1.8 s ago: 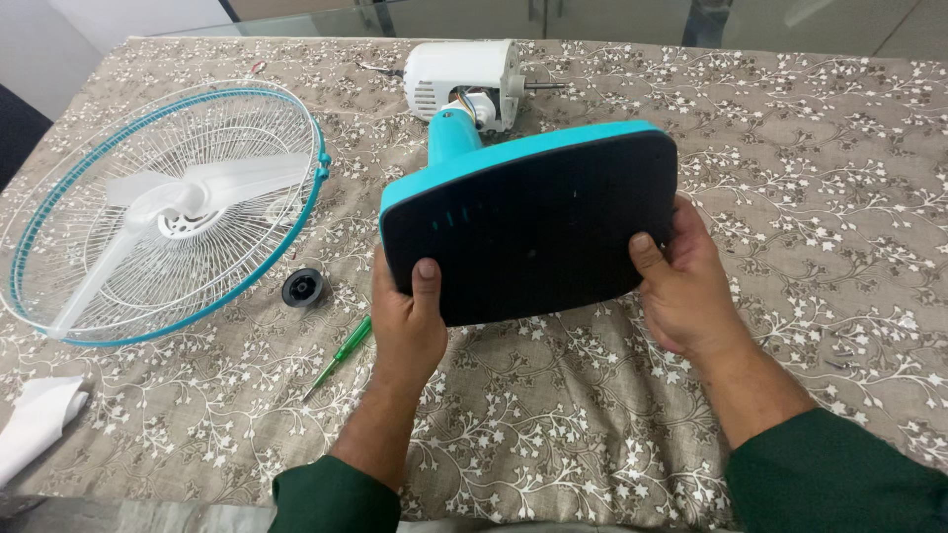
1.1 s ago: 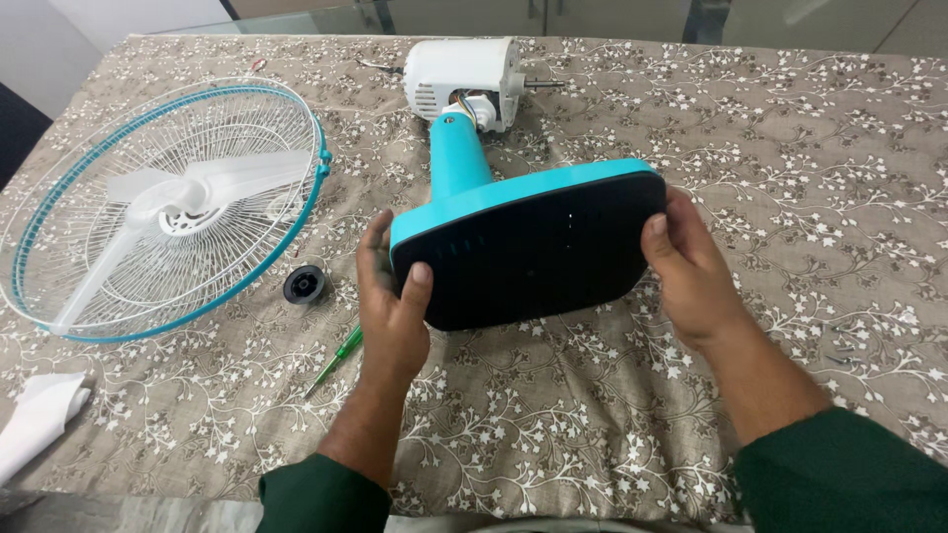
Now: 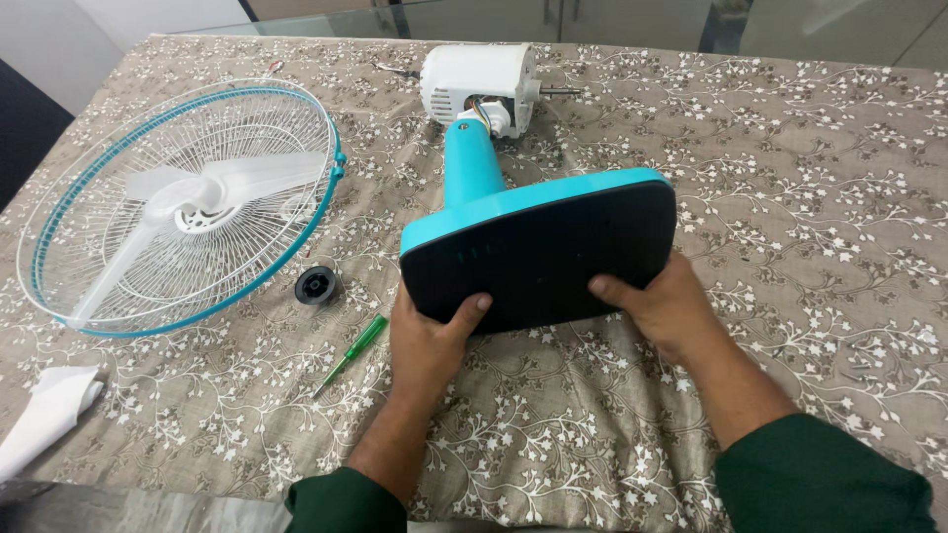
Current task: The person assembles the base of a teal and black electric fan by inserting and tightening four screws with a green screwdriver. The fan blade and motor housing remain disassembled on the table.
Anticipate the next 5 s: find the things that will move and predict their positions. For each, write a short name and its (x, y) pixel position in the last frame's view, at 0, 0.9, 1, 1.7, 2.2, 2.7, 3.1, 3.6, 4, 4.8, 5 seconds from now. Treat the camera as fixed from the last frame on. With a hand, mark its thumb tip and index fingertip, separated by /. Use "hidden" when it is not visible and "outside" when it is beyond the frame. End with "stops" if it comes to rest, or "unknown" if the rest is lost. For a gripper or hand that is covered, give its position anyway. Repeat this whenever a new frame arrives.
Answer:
teal fan body with black base and white motor: (527, 222) (531, 222) (533, 222) (531, 219) (530, 216) (527, 220) (534, 222) (542, 186) (525, 202) (518, 229) (519, 229)
left hand: (490, 295)/(445, 259) (507, 335)/(428, 268) (504, 338)/(431, 275) (427, 264)/(407, 222) (441, 226)/(432, 213) (446, 239)/(432, 218) (499, 321)/(447, 278) (464, 260)/(444, 237) (523, 299)/(482, 272) (428, 276)/(397, 248) (465, 242)/(425, 212)
right hand: (588, 281)/(599, 245) (585, 313)/(634, 223) (582, 314)/(644, 210) (646, 214)/(648, 175) (627, 189)/(639, 170) (604, 223)/(639, 203) (586, 282)/(634, 226) (593, 261)/(591, 239) (581, 274)/(592, 244) (634, 248)/(656, 218) (585, 220)/(620, 180)

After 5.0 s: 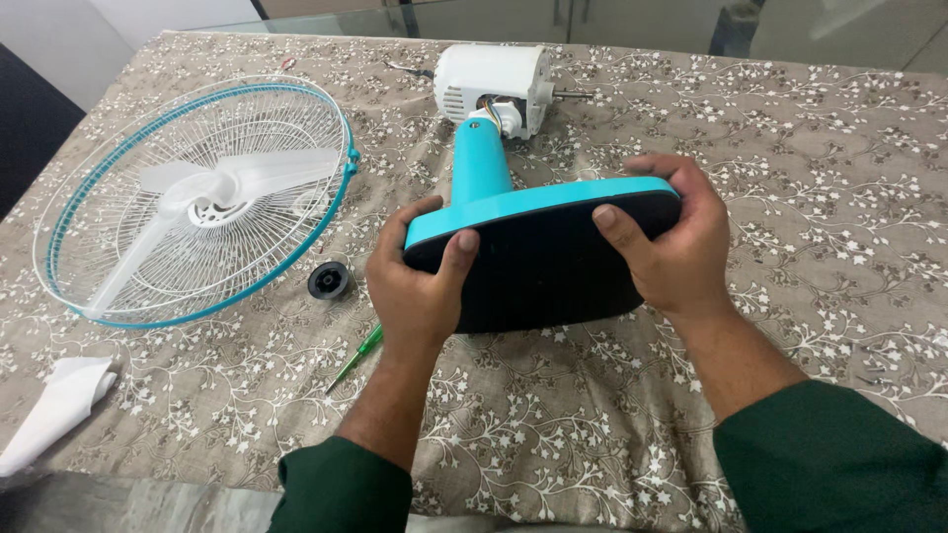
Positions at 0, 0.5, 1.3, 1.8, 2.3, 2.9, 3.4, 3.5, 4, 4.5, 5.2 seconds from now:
small silver screw: hidden hidden hidden hidden hidden (861, 369) (865, 362) (851, 347) (699, 313) hidden hidden
left hand: (477, 236)/(436, 207) (474, 246)/(425, 209) (486, 316)/(453, 280) (443, 296)/(405, 254) (448, 293)/(420, 261) (448, 291)/(423, 262) (453, 292)/(430, 264) (453, 292)/(429, 261) (454, 291)/(437, 262) (451, 294)/(440, 275) (451, 289)/(442, 276)
right hand: (598, 216)/(632, 177) (596, 226)/(637, 192) (593, 302)/(622, 254) (798, 334)/(823, 308) (858, 379)/(868, 354) (862, 374)/(876, 369) (864, 364)/(880, 362) (858, 347)/(871, 348) (701, 319)/(708, 306) (898, 344)/(902, 325) (885, 386)/(895, 385)

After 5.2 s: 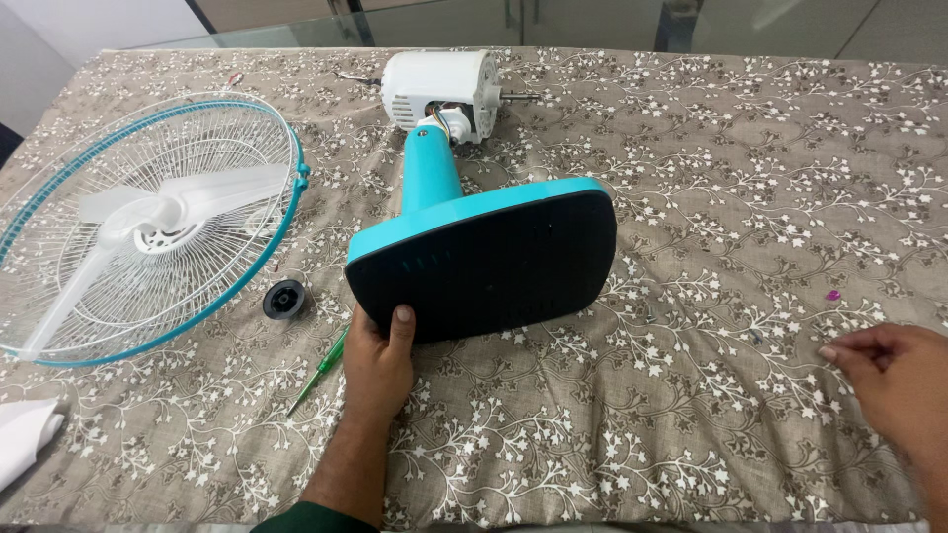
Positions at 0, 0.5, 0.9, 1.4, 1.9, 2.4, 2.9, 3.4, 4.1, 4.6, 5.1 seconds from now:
green screwdriver: (321, 370) (321, 370) (321, 370) (321, 370) (321, 370) (321, 370) (321, 370) (321, 370) (321, 370) (324, 370) (426, 372)
small silver screw: (821, 348) (815, 337) (742, 325) (694, 320) (596, 232) (592, 210) stops
left hand: (407, 304)/(400, 291) (407, 306)/(399, 290) (409, 306)/(401, 292) (410, 307)/(388, 276) (504, 284)/(454, 240) (525, 253)/(490, 181) (523, 254)/(489, 181) (525, 254)/(489, 185) (502, 271)/(458, 208) (316, 379)/(301, 368) (417, 355)/(412, 357)
right hand: (833, 360)/(843, 359) (828, 343)/(834, 336) (747, 339)/(755, 329) (701, 326)/(709, 320) (599, 245)/(602, 231) (596, 224)/(602, 213) (590, 220)/(596, 216) (586, 225)/(586, 188) (600, 269)/(643, 224) (555, 388)/(562, 375) (566, 361)/(563, 322)

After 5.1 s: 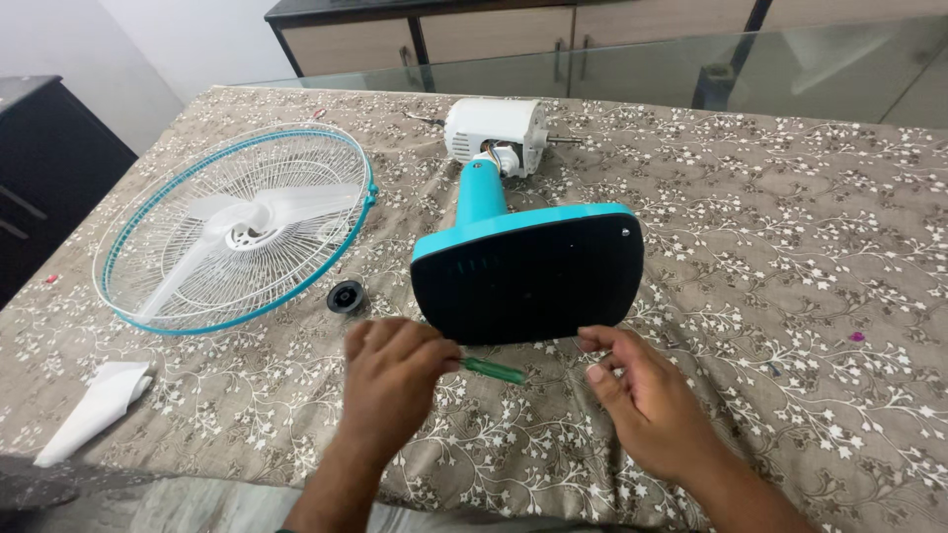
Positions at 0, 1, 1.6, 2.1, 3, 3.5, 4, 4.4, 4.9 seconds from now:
green screwdriver: (465, 363) (669, 280) (659, 280) (661, 283) (670, 270) (675, 266) (666, 263) (657, 273) (669, 271)
left hand: (457, 349)/(453, 351) (625, 238)/(603, 198) stops
right hand: (591, 367)/(590, 334) (672, 299)/(675, 274) (666, 289)/(672, 278) (668, 274)/(667, 291) (669, 279)/(681, 275) (675, 277)/(684, 264) (668, 269)/(682, 264) (659, 263)/(643, 277) (658, 280)/(670, 276)

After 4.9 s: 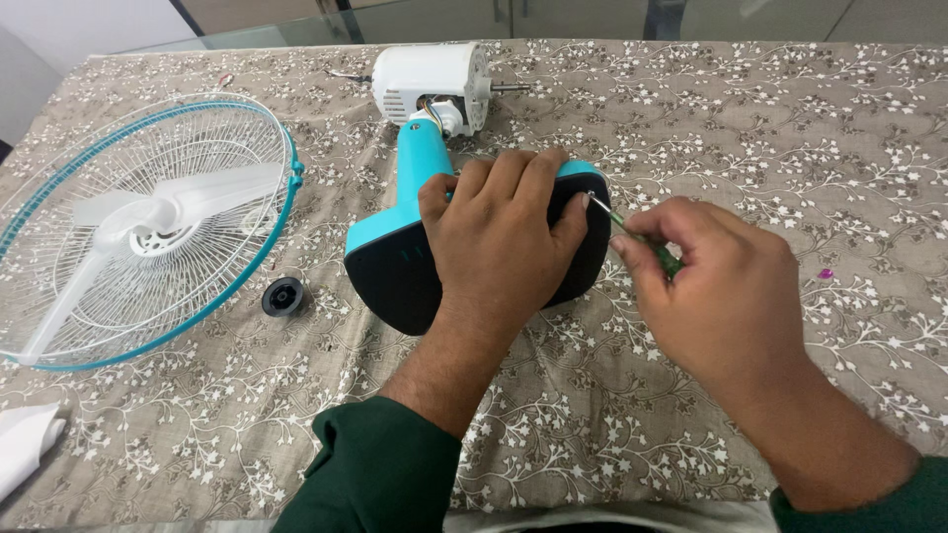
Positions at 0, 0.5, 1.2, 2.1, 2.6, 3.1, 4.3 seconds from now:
right hand: (622, 245)/(635, 238) (623, 234)/(618, 234) (646, 250)/(646, 214) (627, 243)/(627, 242) (644, 243)/(605, 257) (636, 252)/(642, 223) (624, 253)/(615, 230)

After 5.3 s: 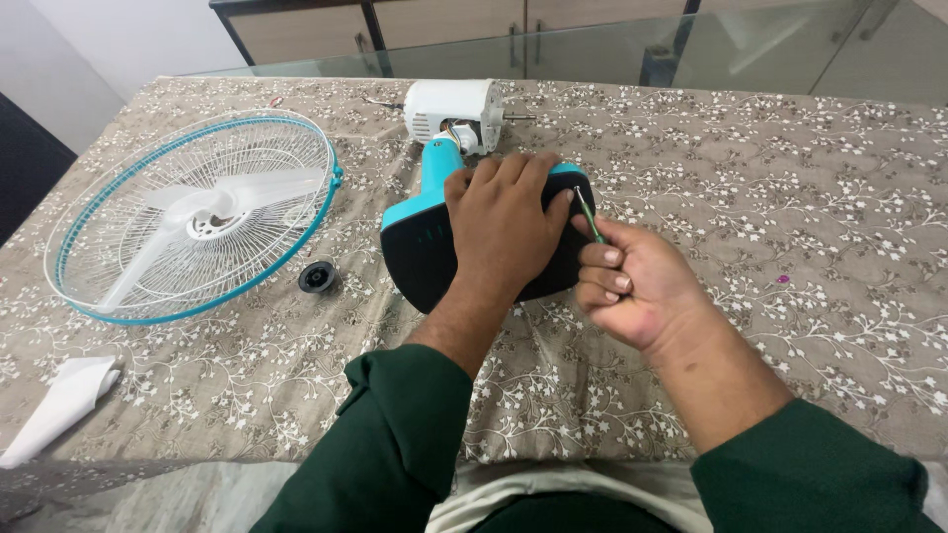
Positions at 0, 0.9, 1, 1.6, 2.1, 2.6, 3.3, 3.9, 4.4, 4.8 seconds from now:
green screwdriver: (598, 238) (606, 266) (610, 275) (714, 271) (746, 283) (744, 279) (721, 283) (593, 323) (587, 325) (597, 326)
small silver screw: hidden hidden hidden hidden hidden hidden (497, 328) (434, 309) stops
left hand: (566, 196)/(549, 159) (539, 302)/(543, 241) (543, 317)/(547, 262) (599, 322)/(597, 317) (626, 303)/(616, 295) (625, 302)/(621, 296) (495, 329)/(486, 322) (436, 318)/(427, 314) (434, 317)/(423, 316) (432, 315)/(408, 284)
right hand: (600, 218)/(584, 222) (605, 247)/(592, 262) (608, 256)/(595, 269) (683, 277)/(692, 281) (727, 272)/(737, 271) (718, 276)/(724, 273) (686, 284)/(697, 284) (558, 332)/(573, 330) stops

